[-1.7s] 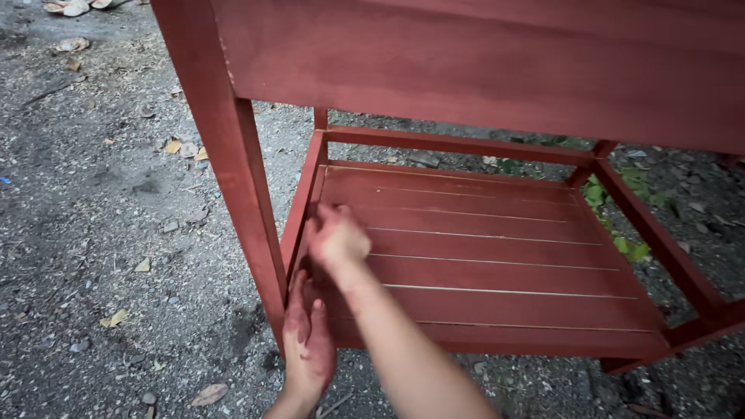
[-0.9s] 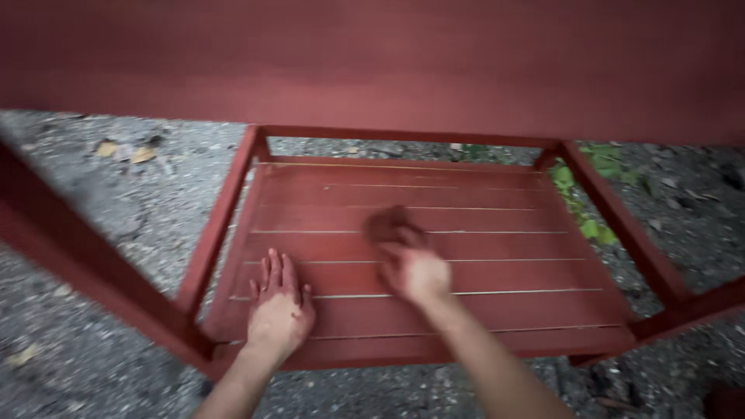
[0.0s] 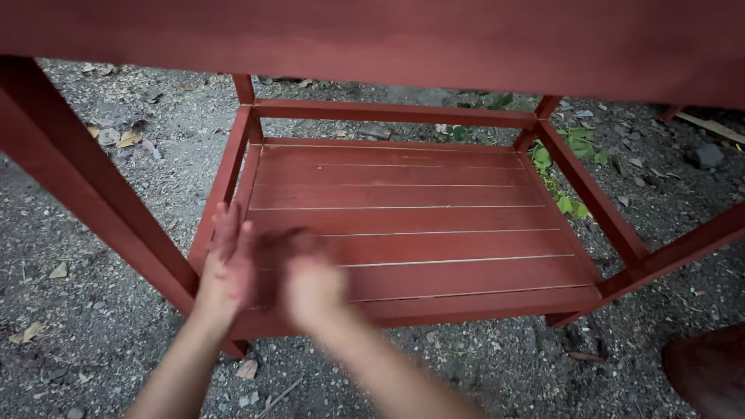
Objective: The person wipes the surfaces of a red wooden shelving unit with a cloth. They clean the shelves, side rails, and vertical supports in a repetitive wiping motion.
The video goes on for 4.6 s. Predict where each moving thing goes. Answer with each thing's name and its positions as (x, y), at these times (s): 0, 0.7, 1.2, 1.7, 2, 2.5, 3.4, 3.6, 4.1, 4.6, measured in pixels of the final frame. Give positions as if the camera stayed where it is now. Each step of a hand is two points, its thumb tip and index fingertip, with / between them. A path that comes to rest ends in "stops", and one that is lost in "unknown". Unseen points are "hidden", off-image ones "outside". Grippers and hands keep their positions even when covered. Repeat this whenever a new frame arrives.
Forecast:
dark red stained cloth: (283, 250) (539, 246) (541, 246) (458, 229) (435, 232) (273, 171) (487, 190) (483, 193) (473, 201) (353, 192)
left hand: (250, 226)/(234, 204) (364, 282)/(345, 245) (425, 249)/(410, 212) (415, 227)/(397, 190) (355, 230)/(335, 198) (281, 210)/(259, 191) (370, 185)/(353, 179) (383, 192)/(374, 184) (354, 186)/(343, 185) (341, 174)/(329, 177)
right hand: (292, 277)/(291, 243) (530, 264)/(524, 249) (529, 263)/(529, 241) (454, 243)/(453, 215) (429, 258)/(434, 222) (276, 174)/(271, 151) (477, 161)/(497, 143) (468, 163)/(486, 144) (463, 159)/(474, 142) (348, 166)/(351, 149)

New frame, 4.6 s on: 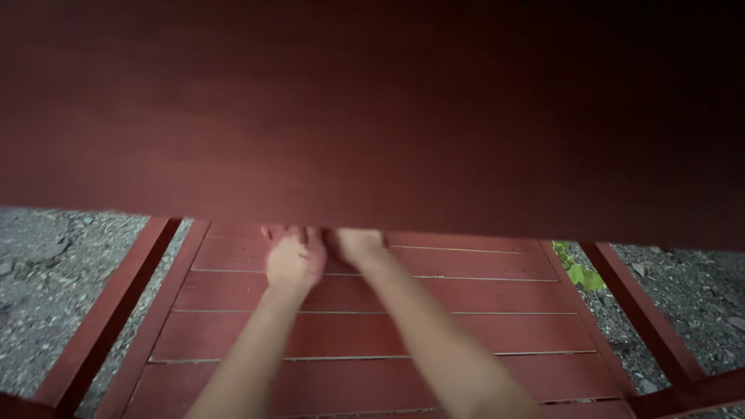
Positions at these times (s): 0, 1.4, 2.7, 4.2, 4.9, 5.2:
dark red stained cloth: (333, 244) (513, 284) (582, 349) hidden hidden hidden
left hand: (318, 225)/(306, 226) (380, 293)/(358, 249) (449, 388)/(423, 325) unknown
right hand: (329, 214)/(335, 194) (513, 307)/(503, 281) (570, 384)/(557, 327) unknown

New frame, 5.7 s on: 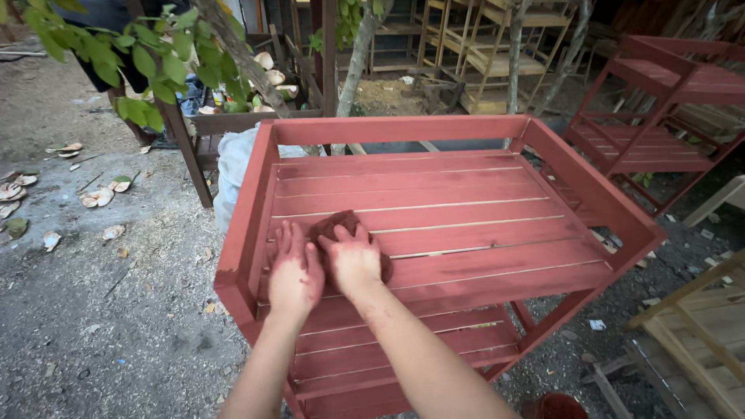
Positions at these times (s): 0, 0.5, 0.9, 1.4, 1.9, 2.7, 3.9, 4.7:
dark red stained cloth: (340, 235) (414, 224) (543, 215) (541, 214) (405, 228) (294, 262) (378, 258) (332, 185)
left hand: (312, 246)/(293, 224) (377, 245)/(363, 224) (445, 234)/(430, 212) (465, 237)/(447, 214) (364, 254)/(342, 227) (297, 314)/(271, 287) (342, 251)/(328, 224) (298, 229)/(280, 212)
right hand: (328, 253)/(320, 237) (413, 247)/(404, 232) (532, 232)/(527, 218) (537, 230)/(535, 211) (394, 254)/(391, 227) (318, 281)/(295, 261) (395, 280)/(385, 257) (300, 191)/(304, 177)

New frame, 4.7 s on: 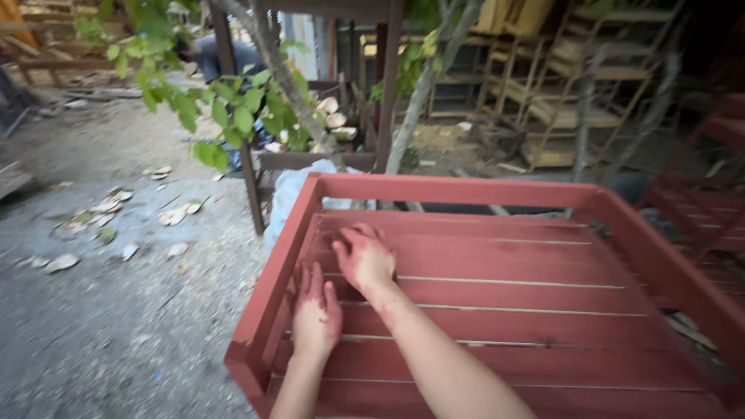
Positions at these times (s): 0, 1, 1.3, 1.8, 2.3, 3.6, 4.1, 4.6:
dark red stained cloth: (370, 242) (504, 255) (587, 263) (583, 261) (582, 261) (336, 222) (393, 226) (558, 235)
left hand: (330, 285)/(315, 264) (440, 269)/(426, 243) (493, 275)/(481, 248) (509, 279)/(498, 253) (487, 269)/(478, 244) (338, 244)/(319, 225) (371, 246)/(358, 227) (376, 243)/(362, 218)
right hand: (337, 246)/(344, 231) (507, 275)/(498, 256) (584, 282)/(577, 265) (573, 277)/(571, 261) (572, 276)/(569, 264) (326, 241)/(314, 222) (403, 241)/(393, 226) (550, 244)/(549, 223)

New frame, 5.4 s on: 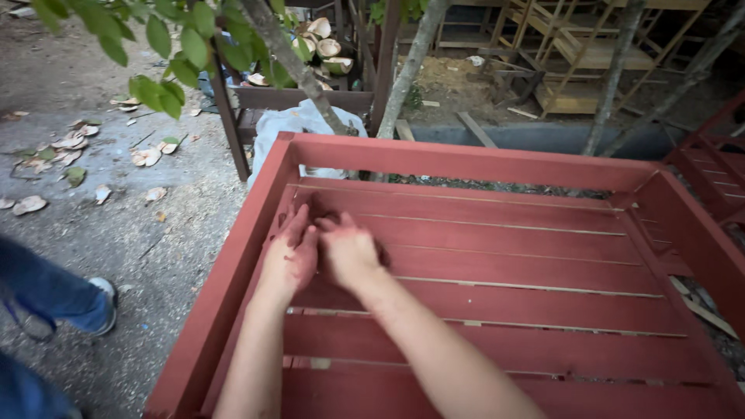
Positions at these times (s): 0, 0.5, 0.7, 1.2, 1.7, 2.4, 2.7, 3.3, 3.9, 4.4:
dark red stained cloth: (332, 230) (513, 249) (551, 257) (427, 269) (650, 312) (645, 342) (656, 357) outside outside outside
left hand: (311, 231)/(302, 208) (391, 257)/(375, 227) (407, 265)/(390, 234) (423, 269)/(407, 238) (514, 301)/(492, 263) (616, 376)/(579, 324) (628, 400)/(596, 348) outside/(604, 389) outside outside
right hand: (324, 255)/(313, 233) (517, 274)/(513, 247) (553, 282)/(556, 251) (419, 312)/(416, 283) (641, 333)/(646, 304) (650, 378)/(651, 345) (660, 389)/(669, 356) outside outside outside

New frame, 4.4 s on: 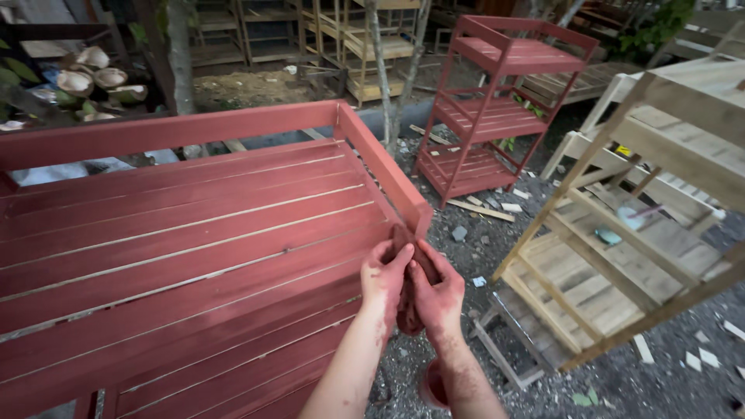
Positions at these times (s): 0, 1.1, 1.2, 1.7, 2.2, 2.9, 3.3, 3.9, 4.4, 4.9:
dark red stained cloth: (410, 279) (413, 234) (415, 229) (417, 264) (415, 260) (410, 304) (423, 272) (398, 282) (338, 264) (348, 274)
left hand: (409, 243)/(408, 241) (418, 226)/(411, 205) (425, 220)/(417, 199) (423, 241)/(416, 231) (424, 212)/(416, 210) (410, 246)/(403, 224) (432, 213)/(426, 204) (392, 237)/(391, 229) (331, 231)/(341, 223) (342, 224)/(349, 219)
right hand: (413, 264)/(421, 242) (419, 244)/(422, 225) (425, 230)/(425, 214) (422, 249)/(418, 232) (423, 223)/(421, 228) (410, 253)/(412, 257) (437, 222)/(430, 230) (403, 258)/(411, 255) (333, 276)/(351, 272) (380, 234)/(373, 238)

